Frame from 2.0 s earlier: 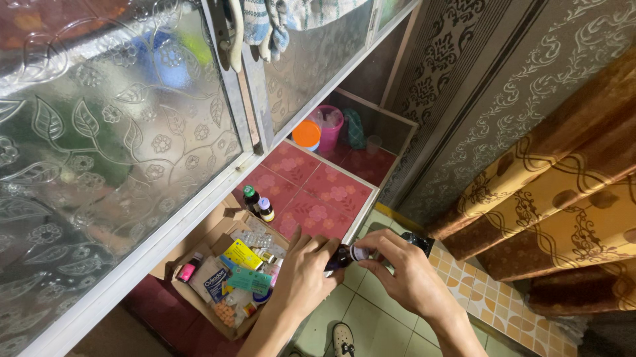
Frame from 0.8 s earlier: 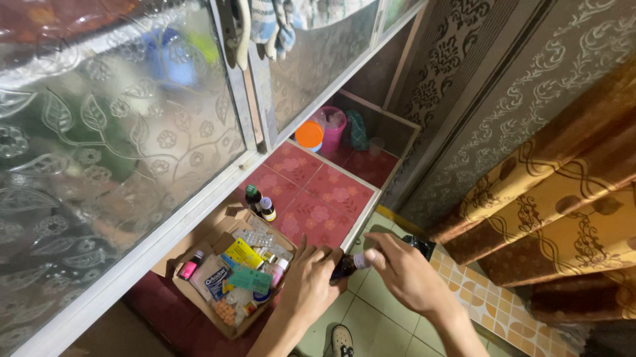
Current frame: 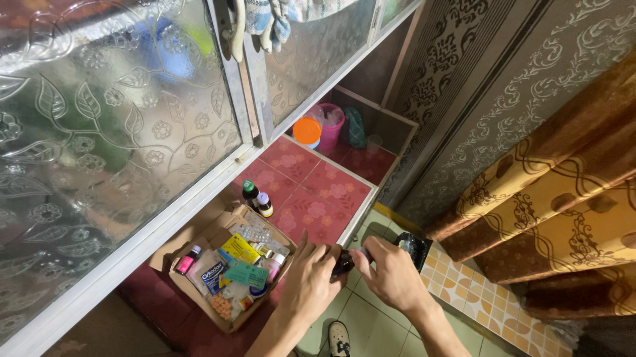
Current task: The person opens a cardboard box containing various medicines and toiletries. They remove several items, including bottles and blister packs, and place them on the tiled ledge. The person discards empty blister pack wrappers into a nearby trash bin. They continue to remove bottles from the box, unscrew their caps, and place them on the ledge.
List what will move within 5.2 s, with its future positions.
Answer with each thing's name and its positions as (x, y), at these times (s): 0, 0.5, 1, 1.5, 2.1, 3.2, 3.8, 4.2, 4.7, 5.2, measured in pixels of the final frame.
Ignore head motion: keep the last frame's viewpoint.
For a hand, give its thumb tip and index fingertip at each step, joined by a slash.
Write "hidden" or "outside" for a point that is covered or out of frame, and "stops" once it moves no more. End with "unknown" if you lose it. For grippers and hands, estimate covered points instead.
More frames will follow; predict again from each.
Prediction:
brown medicine bottle with lavender cap: (345, 261) (338, 262) (328, 247) (325, 239) (284, 211) (276, 211) stops
teal medicine packet: (246, 275) (246, 275) (246, 275) (246, 275) (246, 275) (246, 275) (246, 275) (250, 265) (258, 265) (323, 250)
left hand: (340, 275)/(337, 250) (339, 272)/(330, 250) (335, 261)/(328, 239) (331, 261)/(326, 229) (293, 256)/(268, 229) (267, 257)/(245, 229) (246, 287)/(233, 261) (245, 297)/(229, 270) (233, 290)/(223, 261) (316, 258)/(311, 249)
right hand: (352, 253)/(368, 257) (343, 255)/(360, 262) (347, 264)/(347, 246) (328, 268)/(334, 233) (282, 224)/(287, 208) (291, 221)/(291, 204) (292, 262)/(291, 248) (266, 283)/(264, 260) (271, 272)/(270, 256) (332, 259)/(330, 249)

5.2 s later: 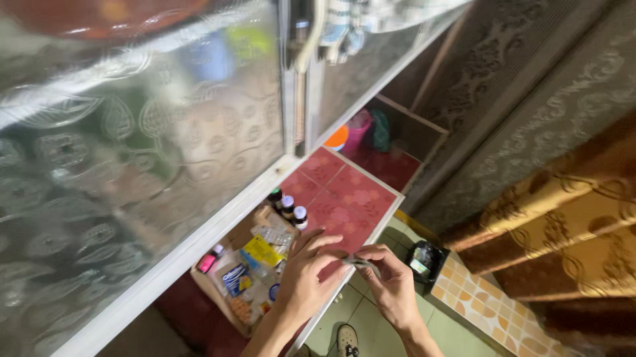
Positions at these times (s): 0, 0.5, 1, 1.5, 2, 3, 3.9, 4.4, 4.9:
teal medicine packet: (356, 262) (491, 257) (513, 266) (451, 248) (485, 250) (466, 253) (402, 293) stops
left hand: (345, 269)/(341, 259) (389, 267)/(392, 252) (397, 265)/(394, 243) (369, 238)/(367, 216) (391, 250)/(383, 237) (410, 296)/(412, 268) (388, 289)/(391, 267) (386, 306)/(387, 275) (401, 330)/(402, 290)
right hand: (359, 269)/(358, 259) (385, 266)/(409, 237) (390, 265)/(407, 240) (381, 271)/(392, 251) (402, 280)/(411, 264) (430, 289)/(435, 284) (389, 278)/(399, 271) (392, 316)/(409, 296) (395, 331)/(407, 302)

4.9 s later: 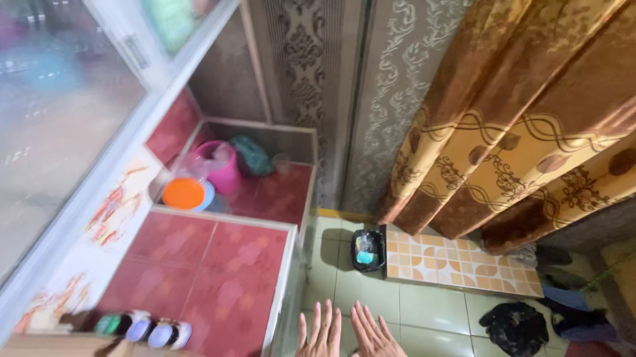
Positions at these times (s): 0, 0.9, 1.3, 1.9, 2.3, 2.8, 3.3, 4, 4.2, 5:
left hand: (354, 344)/(334, 308) outside outside outside outside outside outside outside outside outside
right hand: (355, 343)/(355, 307) outside outside outside/(198, 356) outside outside outside outside outside outside

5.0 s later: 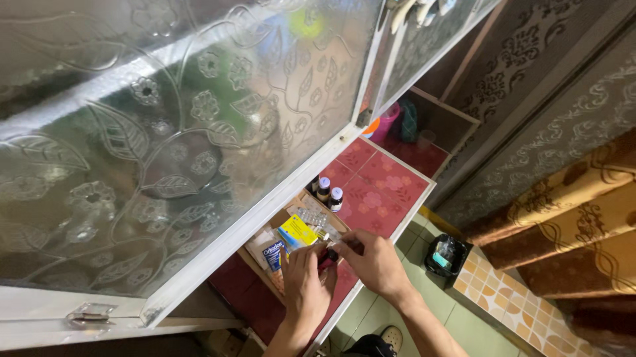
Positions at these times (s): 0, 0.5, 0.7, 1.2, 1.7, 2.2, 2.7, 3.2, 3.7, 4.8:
small dark bottle with bright pink label: (326, 259) (350, 262) (352, 265) (353, 264) (386, 258) (417, 243) (412, 225) (424, 215) (422, 223) (400, 238)
small pale screw cap: hidden hidden (363, 259) (366, 261) (401, 257) (432, 241) (446, 233) (442, 233) (449, 223) (414, 232)
left hand: (333, 265)/(323, 246) (356, 269)/(354, 245) (359, 271)/(358, 250) (361, 274)/(357, 251) (392, 267)/(389, 249) (421, 251)/(421, 230) (415, 233)/(417, 208) (435, 223)/(433, 196) (409, 236)/(422, 206) (395, 248)/(400, 220)
right hand: (338, 248)/(342, 239) (362, 264)/(356, 251) (362, 265)/(368, 251) (364, 264)/(366, 254) (401, 261)/(401, 252) (435, 249)/(434, 237) (446, 245)/(457, 231) (445, 244)/(455, 231) (455, 237)/(458, 217) (425, 240)/(423, 223)

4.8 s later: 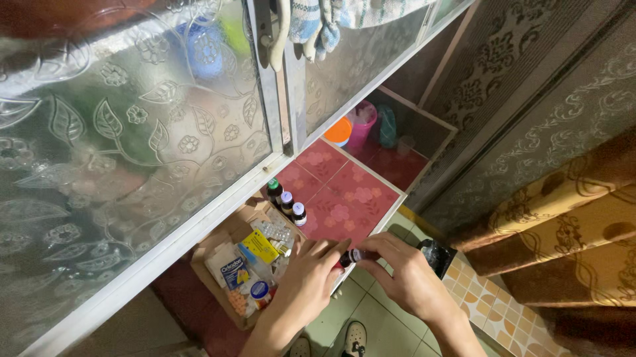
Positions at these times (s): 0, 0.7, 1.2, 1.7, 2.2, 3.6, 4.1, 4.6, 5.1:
small dark bottle with bright pink label: (343, 260) (342, 265) (341, 263) (340, 263) (316, 257) (308, 222) stops
small pale screw cap: (355, 255) (353, 259) (353, 260) (332, 254) (315, 249) (309, 219) stops
pale pink bottle with white cap: (285, 272) (285, 272) (285, 272) (285, 272) (285, 272) (298, 262) (307, 258) (323, 269) (328, 272)
left hand: (338, 270)/(345, 240) (337, 273)/(345, 244) (335, 275)/(344, 245) (337, 276)/(340, 252) (323, 264)/(321, 250) (293, 269)/(289, 256) (306, 270)/(300, 252) (318, 280)/(317, 259) (322, 284)/(322, 265)
right hand: (362, 265)/(361, 247) (351, 267)/(360, 253) (354, 268)/(362, 250) (347, 261)/(358, 260) (327, 275)/(327, 251) (323, 239)/(325, 227) (306, 261)/(314, 248) (318, 281)/(323, 258) (326, 281)/(333, 256)

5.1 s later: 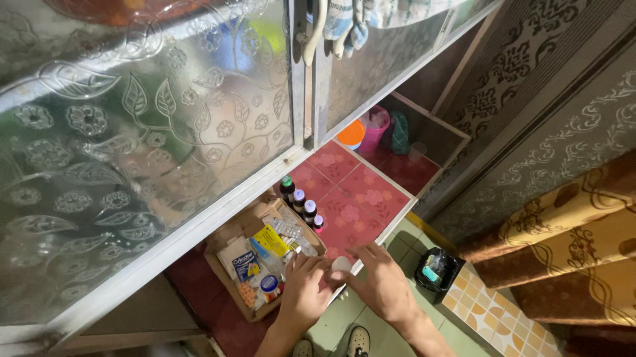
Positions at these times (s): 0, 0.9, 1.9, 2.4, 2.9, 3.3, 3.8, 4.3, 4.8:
pale pink bottle with white cap: (338, 270) (358, 261) (337, 238) (334, 233) stops
small clear bottle with white tip: (292, 245) (292, 245) (292, 245) (292, 245) (292, 245) (297, 241) (304, 248) (349, 257) (379, 277)
left hand: (332, 281)/(332, 262) (362, 275)/(344, 245) (337, 288)/(327, 253) (334, 287)/(324, 254) (318, 293)/(302, 259) (305, 294)/(288, 266) (306, 266)/(294, 255) (353, 260)/(345, 254) (381, 282)/(381, 266)
right hand: (337, 277)/(344, 254) (350, 283)/(370, 240) (333, 242)/(339, 226) (330, 238)/(335, 221) (334, 237)/(335, 223) (302, 250)/(304, 240) (310, 252)/(318, 243) (359, 276)/(361, 257) (390, 272)/(396, 267)

